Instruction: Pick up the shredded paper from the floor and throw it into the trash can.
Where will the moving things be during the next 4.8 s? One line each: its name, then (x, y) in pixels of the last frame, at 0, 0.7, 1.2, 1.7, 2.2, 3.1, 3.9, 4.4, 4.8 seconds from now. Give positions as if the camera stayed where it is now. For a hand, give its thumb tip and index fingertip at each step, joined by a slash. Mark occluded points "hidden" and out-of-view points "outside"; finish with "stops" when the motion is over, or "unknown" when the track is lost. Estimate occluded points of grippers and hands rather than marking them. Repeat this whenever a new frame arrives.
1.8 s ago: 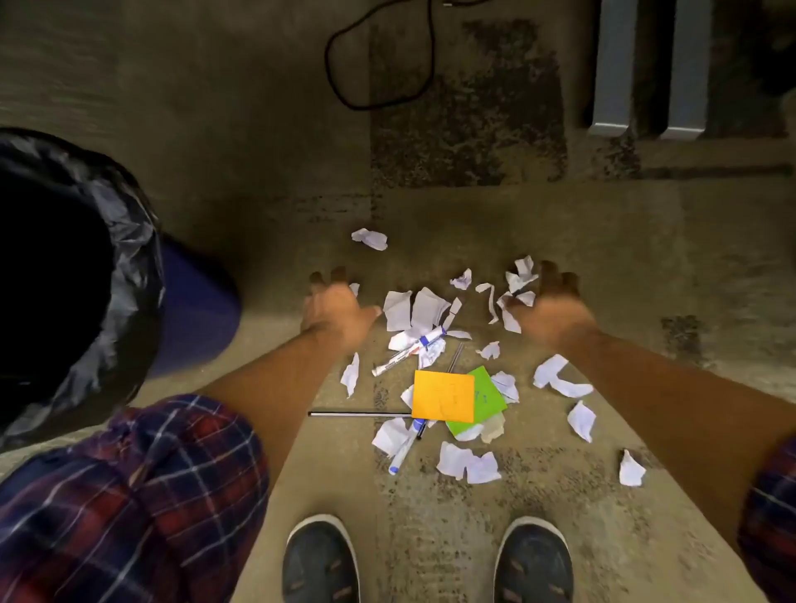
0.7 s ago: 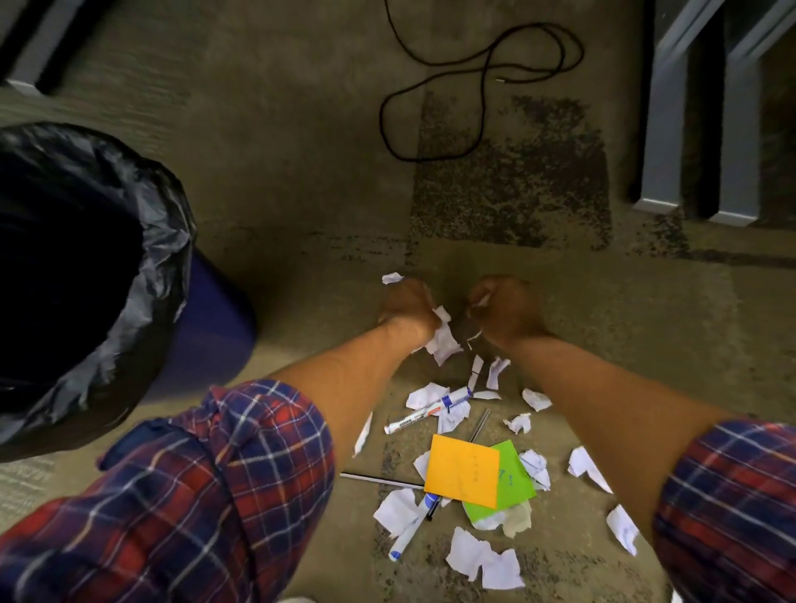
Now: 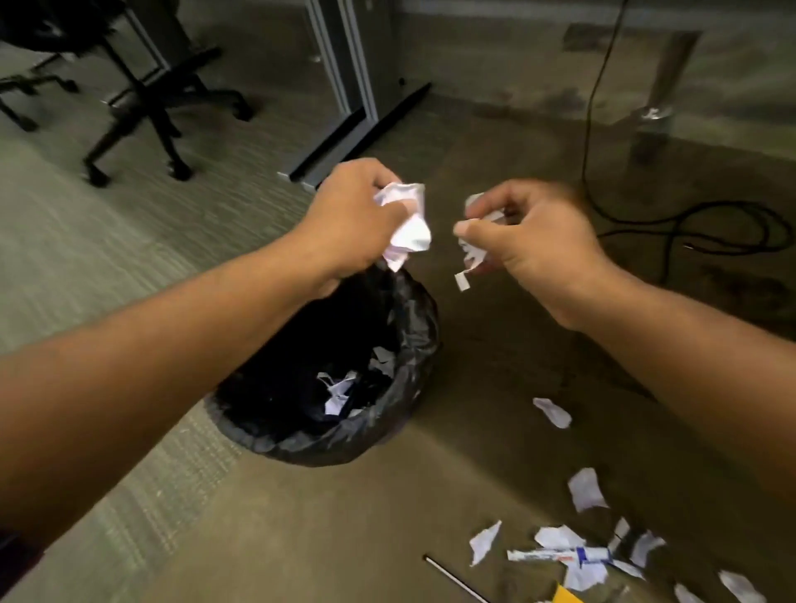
bunch of white paper scraps: (404, 224) (329, 398) hidden hidden hidden hidden hidden hidden hidden
bunch of white paper scraps: (586, 489) (586, 489) (586, 489) (586, 489) (588, 514) (557, 420) (485, 531) (509, 479) (617, 418)
bunch of white paper scraps: (741, 587) (741, 587) (741, 587) (741, 587) (708, 578) (646, 548) (629, 541) (661, 536) (662, 432)
left hand: (411, 208)/(401, 202) (326, 324)/(320, 315) (595, 268)/(565, 240) (645, 485)/(655, 459) (594, 524)/(600, 508) (557, 422)/(553, 421) (500, 568)/(480, 524) (514, 492)/(505, 490) (625, 427)/(615, 421)
right hand: (458, 227)/(469, 218) (340, 319)/(337, 302) (595, 274)/(604, 227) (787, 534)/outside outside/(708, 564) (660, 552)/(629, 518) (655, 565)/(635, 540) (661, 546)/(673, 548) (653, 442)/(655, 423)

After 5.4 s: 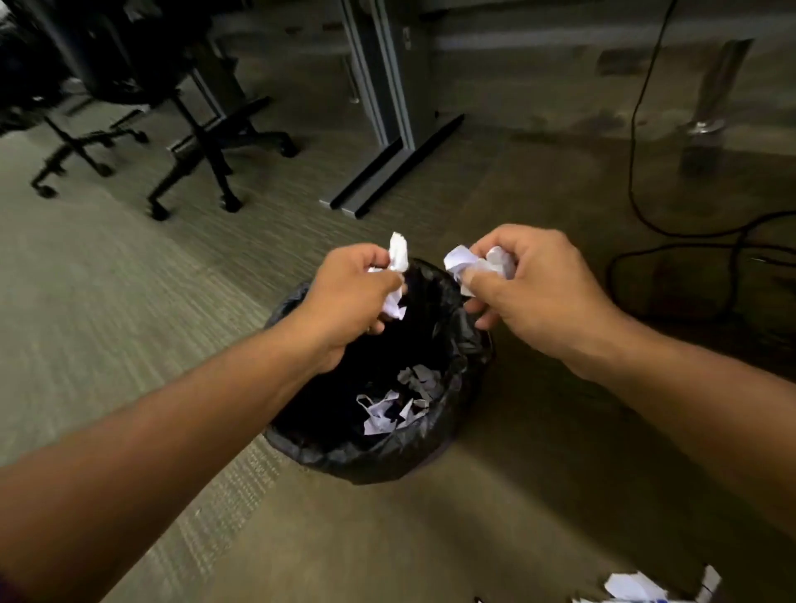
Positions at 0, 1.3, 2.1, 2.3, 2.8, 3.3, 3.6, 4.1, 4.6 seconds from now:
bunch of white paper scraps: outside outside outside outside outside outside outside (657, 502) (615, 527)
left hand: (396, 283)/(403, 284) (577, 282)/(554, 252) outside outside outside outside outside (674, 530)/(716, 514) (631, 579)/(626, 559)
right hand: (467, 266)/(466, 267) (598, 317)/(604, 258) outside outside outside outside outside outside outside

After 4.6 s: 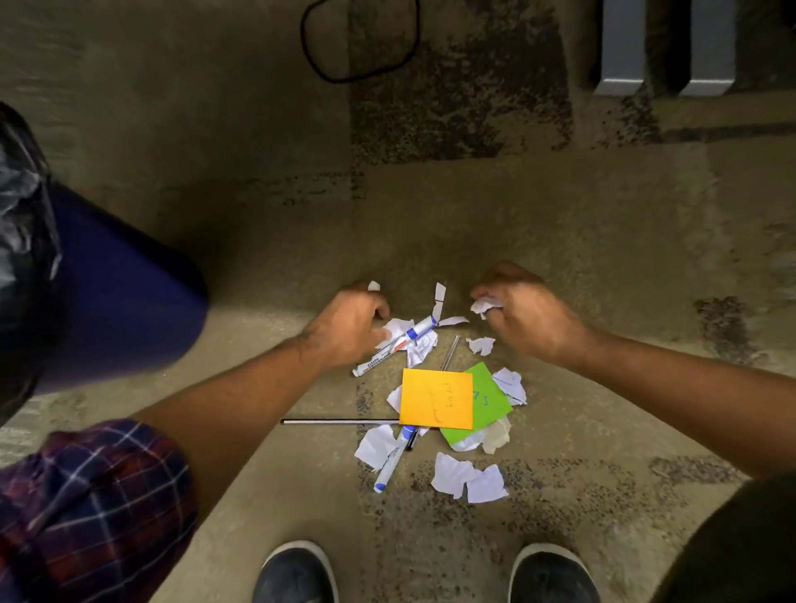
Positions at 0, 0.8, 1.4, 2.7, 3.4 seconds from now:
bunch of white paper scraps: (377, 296) (364, 247) outside hidden hidden
bunch of white paper scraps: (485, 305) (450, 253) outside hidden hidden
left hand: (386, 328)/(383, 316) (359, 259)/(351, 255) outside outside (433, 344)/(437, 318)
right hand: (492, 311)/(478, 304) (447, 267)/(448, 267) (4, 5)/outside (132, 92)/(117, 24) (484, 353)/(482, 325)

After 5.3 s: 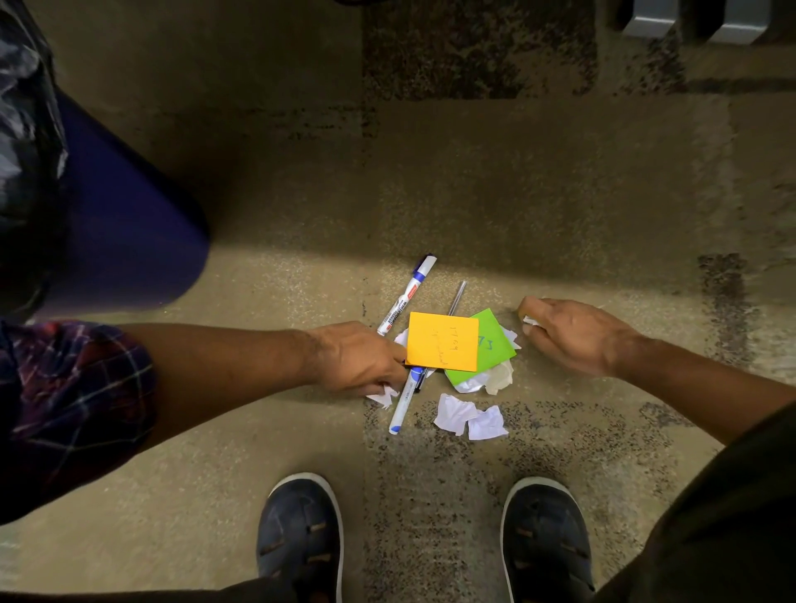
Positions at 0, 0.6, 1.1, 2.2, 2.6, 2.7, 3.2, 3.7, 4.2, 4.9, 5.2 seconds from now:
orange sticky note pad: (443, 341) (443, 341) (443, 341) (443, 341) (443, 341) (443, 341) (443, 341) (443, 341) (443, 341) (449, 316) (433, 217)
green sticky note pad: (490, 343) (490, 343) (490, 343) (490, 343) (490, 343) (490, 343) (490, 343) (490, 343) (490, 343) (490, 335) (493, 245)
bunch of white paper scraps: (383, 395) (459, 417) (469, 400) outside outside outside hidden hidden hidden hidden hidden
bunch of white and beige paper scraps: (531, 322) (495, 382) (513, 356) outside outside outside outside hidden hidden hidden hidden
left hand: (385, 378)/(386, 375) (449, 419)/(454, 393) (468, 404)/(453, 401) outside outside outside outside outside (450, 285)/(444, 247) (451, 302)/(446, 294) (410, 208)/(413, 196)
right hand: (529, 328)/(527, 323) (506, 395)/(504, 380) (508, 356)/(511, 358) outside outside outside outside outside (498, 325)/(495, 283) (495, 320)/(503, 306) (517, 232)/(530, 225)

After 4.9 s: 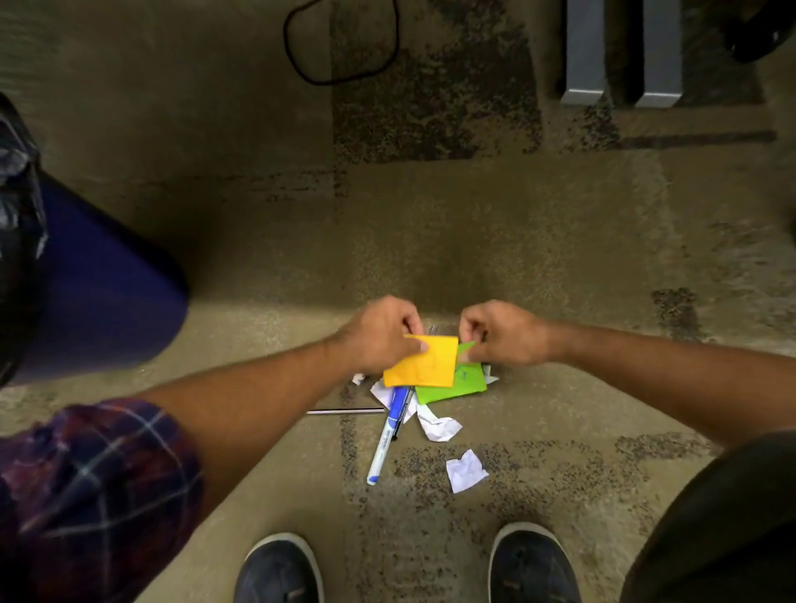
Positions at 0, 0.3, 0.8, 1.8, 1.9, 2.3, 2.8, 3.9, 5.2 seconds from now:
orange sticky note pad: (422, 361) (400, 268) (384, 262) (376, 264) stops
green sticky note pad: (460, 378) (458, 292) stops
bunch of white paper scraps: (387, 395) (387, 395) (387, 395) (393, 364) (386, 355) (364, 316) hidden (374, 159) hidden
bunch of white paper scraps: (438, 425) (438, 425) (438, 425) (438, 425) (438, 425) (435, 422) (471, 334) (420, 156) hidden
left hand: (422, 348)/(416, 340) (378, 261)/(381, 250) (376, 282)/(373, 265) (387, 354)/(375, 355) (379, 333)/(367, 335) (370, 292)/(356, 291) (447, 440)/(447, 411) (371, 164)/(341, 182) outside
right hand: (465, 363)/(471, 349) (479, 279)/(490, 272) (461, 336)/(472, 323) (478, 384)/(468, 380) (462, 400)/(456, 386) (424, 450)/(437, 406) (462, 334)/(474, 339) (405, 141)/(420, 160) outside

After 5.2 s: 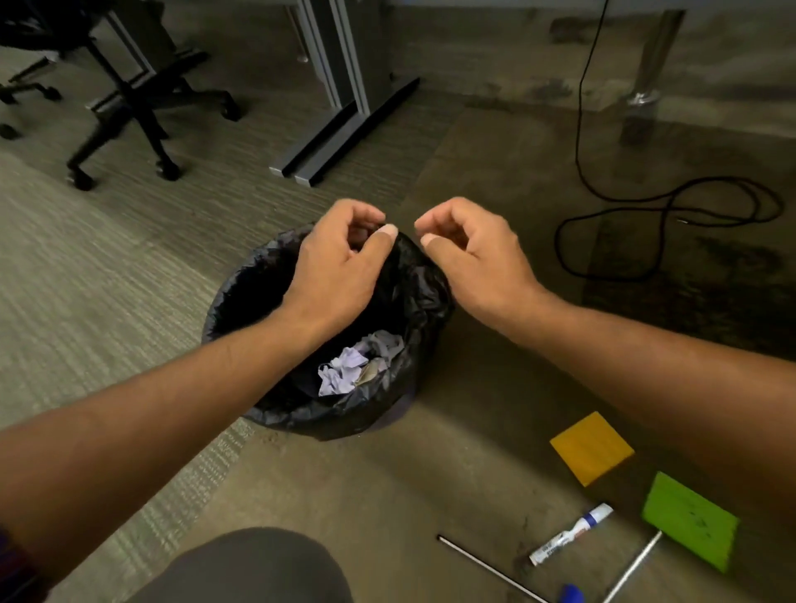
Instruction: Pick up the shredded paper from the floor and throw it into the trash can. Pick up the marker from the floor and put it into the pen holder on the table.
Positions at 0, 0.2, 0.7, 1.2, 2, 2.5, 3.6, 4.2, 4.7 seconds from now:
white marker with blue band: (571, 533) (571, 533) (571, 533) (568, 533) (541, 451) (715, 366) hidden hidden hidden
white marker with blue cap: (571, 594) (571, 594) (571, 594) outside (594, 586) hidden hidden hidden hidden
left hand: (390, 228)/(385, 222) (497, 224)/(486, 214) (609, 427)/(608, 418) (588, 534)/(572, 505) (538, 460)/(549, 464) (733, 399)/(772, 427) unknown
right hand: (428, 236)/(420, 231) (505, 260)/(500, 253) (600, 487)/(598, 476) outside/(578, 571) (583, 535)/(593, 537) outside unknown

